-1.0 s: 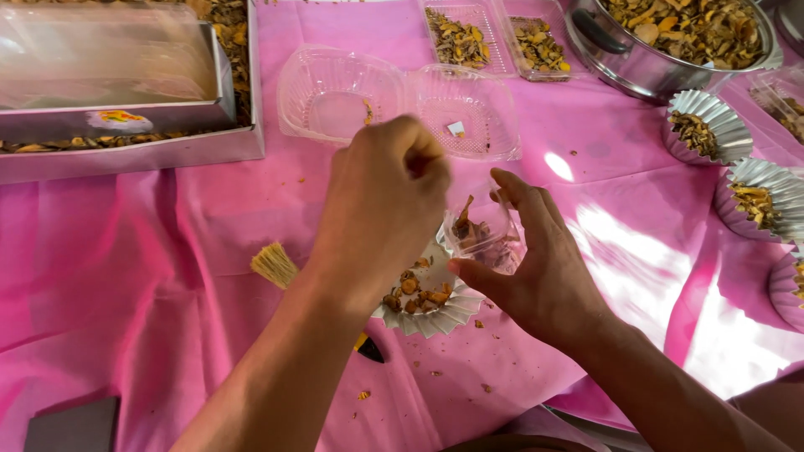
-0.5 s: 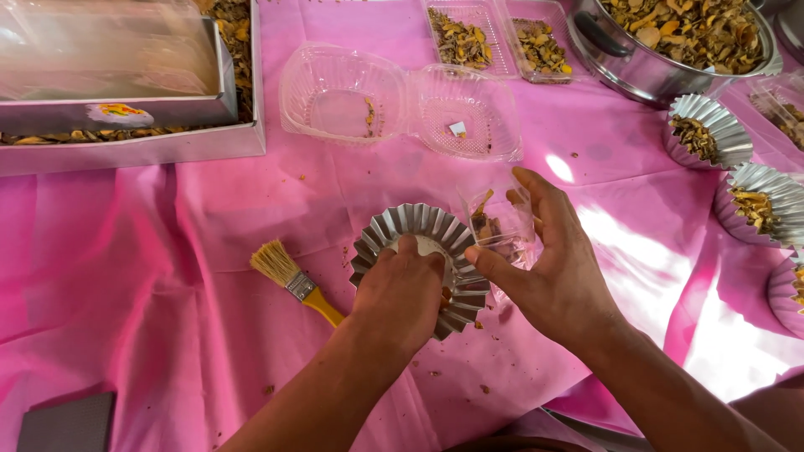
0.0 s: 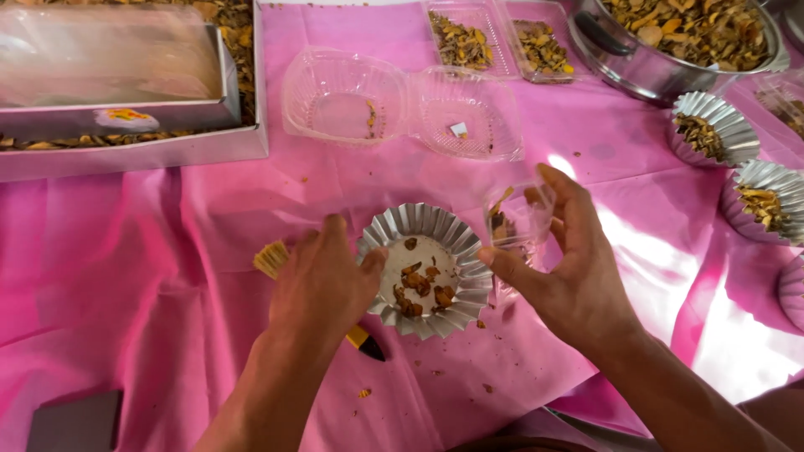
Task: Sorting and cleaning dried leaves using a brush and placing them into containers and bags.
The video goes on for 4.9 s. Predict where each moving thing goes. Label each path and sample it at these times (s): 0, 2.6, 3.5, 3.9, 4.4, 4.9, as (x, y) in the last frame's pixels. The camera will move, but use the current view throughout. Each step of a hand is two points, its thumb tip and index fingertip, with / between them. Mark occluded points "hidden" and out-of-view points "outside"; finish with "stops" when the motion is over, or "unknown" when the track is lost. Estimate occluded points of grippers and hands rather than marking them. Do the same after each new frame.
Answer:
fluted metal tin: (422, 269) (346, 51) (354, 64) (370, 50) (410, 30) (306, 37)
clear zip bag of dried leaves: (516, 232) (452, 194) (451, 203) (446, 211) (449, 213) (478, 196)
left hand: (379, 253)/(348, 238) outside/(274, 29) (240, 82)/(247, 86) (267, 56)/(281, 81) (318, 24)/(313, 48) (195, 79)/(194, 50)
right hand: (486, 253)/(540, 168) (414, 209)/(464, 110) (414, 223)/(460, 126) (408, 225)/(459, 131) (415, 218)/(470, 128) (466, 185)/(512, 114)

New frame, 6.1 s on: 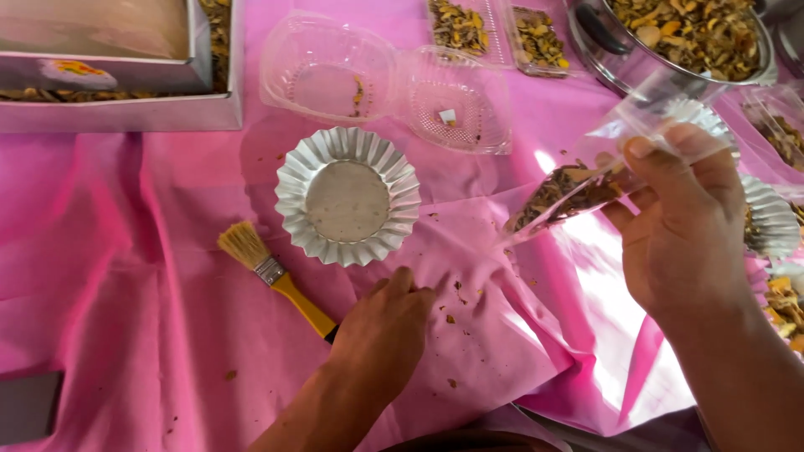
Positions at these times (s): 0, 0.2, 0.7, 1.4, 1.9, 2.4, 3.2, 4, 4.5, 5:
clear zip bag of dried leaves: (601, 173) (600, 186) (572, 201) (541, 188) (518, 180) (440, 268) (418, 312) (408, 326) (417, 317) (420, 321)
left hand: (414, 315)/(421, 317) (401, 316)/(417, 313) (438, 351)/(455, 350) (478, 177)/(478, 197) (544, 57)/(437, 94) (424, 135)/(420, 182) (391, 204)/(395, 248) (403, 230)/(391, 261) (373, 199)/(376, 249) (403, 222)/(400, 258)
right hand: (638, 148)/(658, 161) (633, 160)/(656, 165) (599, 179)/(616, 177) (510, 203)/(574, 132) (482, 187)/(575, 95) (459, 160)/(460, 175) (450, 211)/(431, 225) (427, 225)/(417, 245) (448, 216)/(433, 220) (452, 221)/(434, 226)

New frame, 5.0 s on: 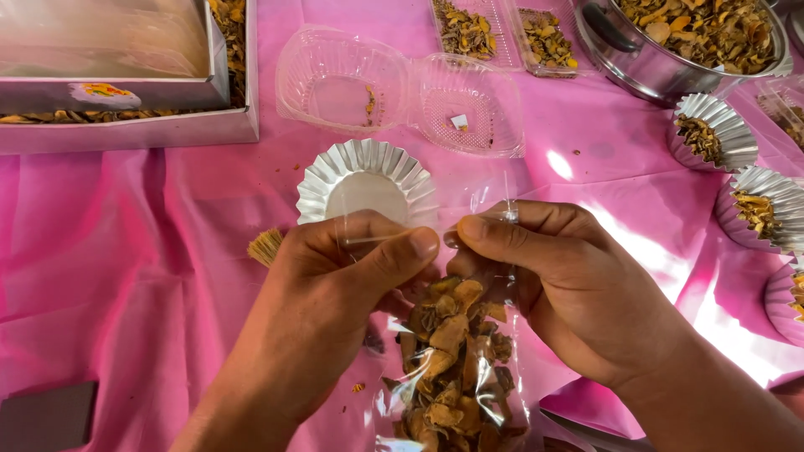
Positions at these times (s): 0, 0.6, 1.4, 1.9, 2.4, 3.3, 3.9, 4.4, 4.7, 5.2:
clear zip bag of dried leaves: (447, 329) (423, 339) (435, 349) (440, 343) (440, 344) (473, 311) (454, 317) (460, 319) stops
left hand: (426, 232)/(425, 268) (419, 244)/(422, 271) (437, 273)/(428, 289) (437, 262)/(432, 275) (413, 251)/(439, 264) (426, 222)/(447, 244) (399, 212)/(421, 224) (396, 219)/(419, 231) (400, 221)/(404, 238) (399, 225)/(399, 253)
right hand: (474, 228)/(455, 233) (471, 234)/(432, 245) (454, 261)/(437, 282) (451, 253)/(436, 265) (452, 247)/(434, 256) (517, 230)/(497, 241) (521, 216)/(493, 210) (521, 218)/(498, 216) (525, 218)/(505, 219) (518, 219)/(494, 220)

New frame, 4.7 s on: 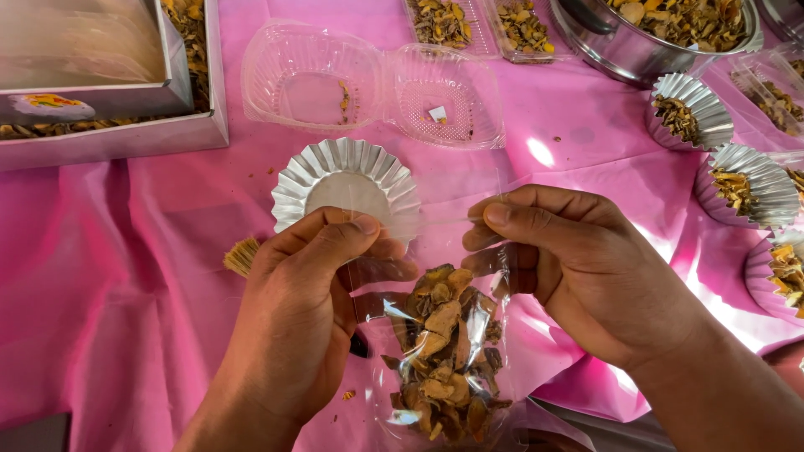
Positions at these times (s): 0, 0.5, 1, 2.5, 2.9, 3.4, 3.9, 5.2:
clear zip bag of dried leaves: (440, 326) (436, 327) (436, 329) (439, 333) (454, 343) (449, 368) (410, 347) (386, 329)
left hand: (369, 227)/(374, 244) (367, 231)/(368, 261) (397, 227)/(392, 266) (400, 228)/(398, 264) (426, 249)/(422, 290) (429, 266)/(429, 308) (336, 213)/(308, 301) (295, 204)/(289, 297)
right hand: (498, 215)/(478, 217) (491, 216)/(467, 219) (475, 221)/(449, 238) (483, 231)/(444, 238) (450, 251)/(439, 267) (452, 262)/(456, 278) (402, 328)/(378, 332) (391, 384)/(410, 391)

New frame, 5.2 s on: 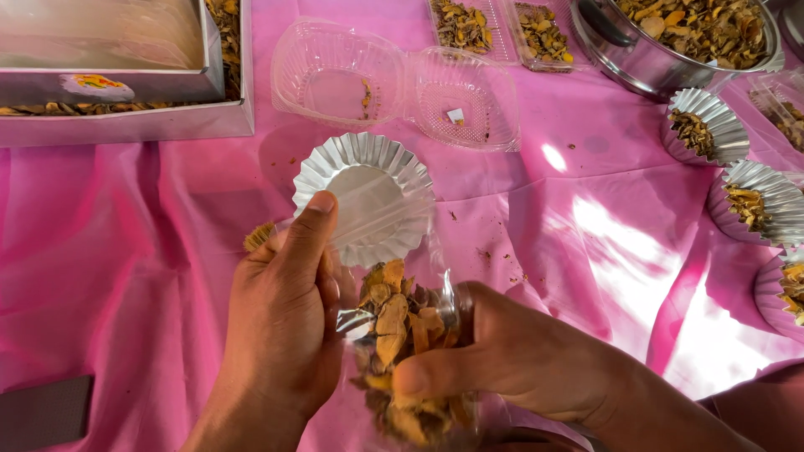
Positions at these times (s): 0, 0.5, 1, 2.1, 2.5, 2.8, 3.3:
clear zip bag of dried leaves: (402, 320) (432, 312) (423, 319) (432, 321) (433, 319) (432, 322) (643, 158)
left hand: (321, 197)/(311, 285) (332, 176)/(360, 245) (301, 202)/(336, 226) (333, 204)/(359, 231) (334, 203)/(359, 225) (338, 204)/(365, 226) (306, 210)/(325, 227)
right hand: (407, 371)/(421, 382) (519, 287)/(409, 280) (466, 366)/(426, 418) (478, 358)/(448, 383) (466, 347)/(402, 350) (461, 338)/(401, 369) (675, 145)/(599, 162)

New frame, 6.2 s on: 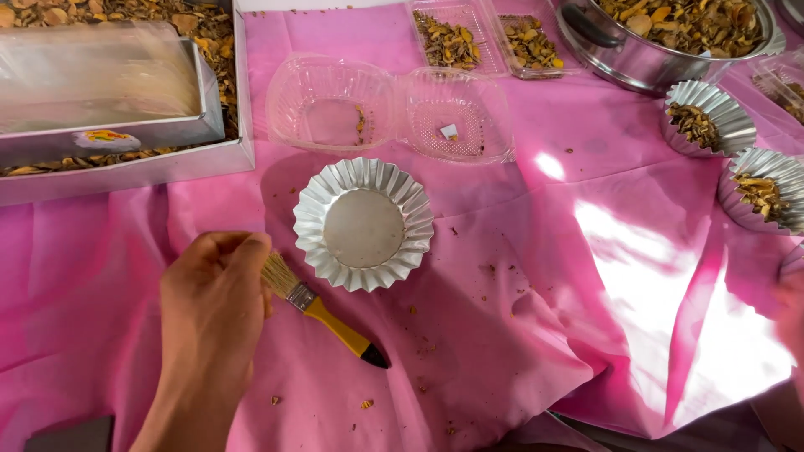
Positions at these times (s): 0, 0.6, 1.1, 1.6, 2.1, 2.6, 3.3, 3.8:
fluted metal tin: (363, 223) (419, 327) (412, 339) (415, 337) (409, 347) stops
open clear plastic clamshell container: (394, 109) (394, 109) (383, 103) (346, 86) (207, 88) stops
left hand: (262, 244)/(272, 249) (347, 315)/(361, 289) (342, 328)/(349, 338) (343, 328)/(344, 346) (327, 333)/(337, 349) (320, 334)/(329, 355) stops
right hand: (790, 251)/(751, 250) (485, 177)/(477, 196) (513, 132)/(507, 148) (460, 151)/(461, 152) (359, 146)/(358, 161) (362, 130)/(357, 134) (371, 138)/(373, 117) (365, 120)/(366, 110)

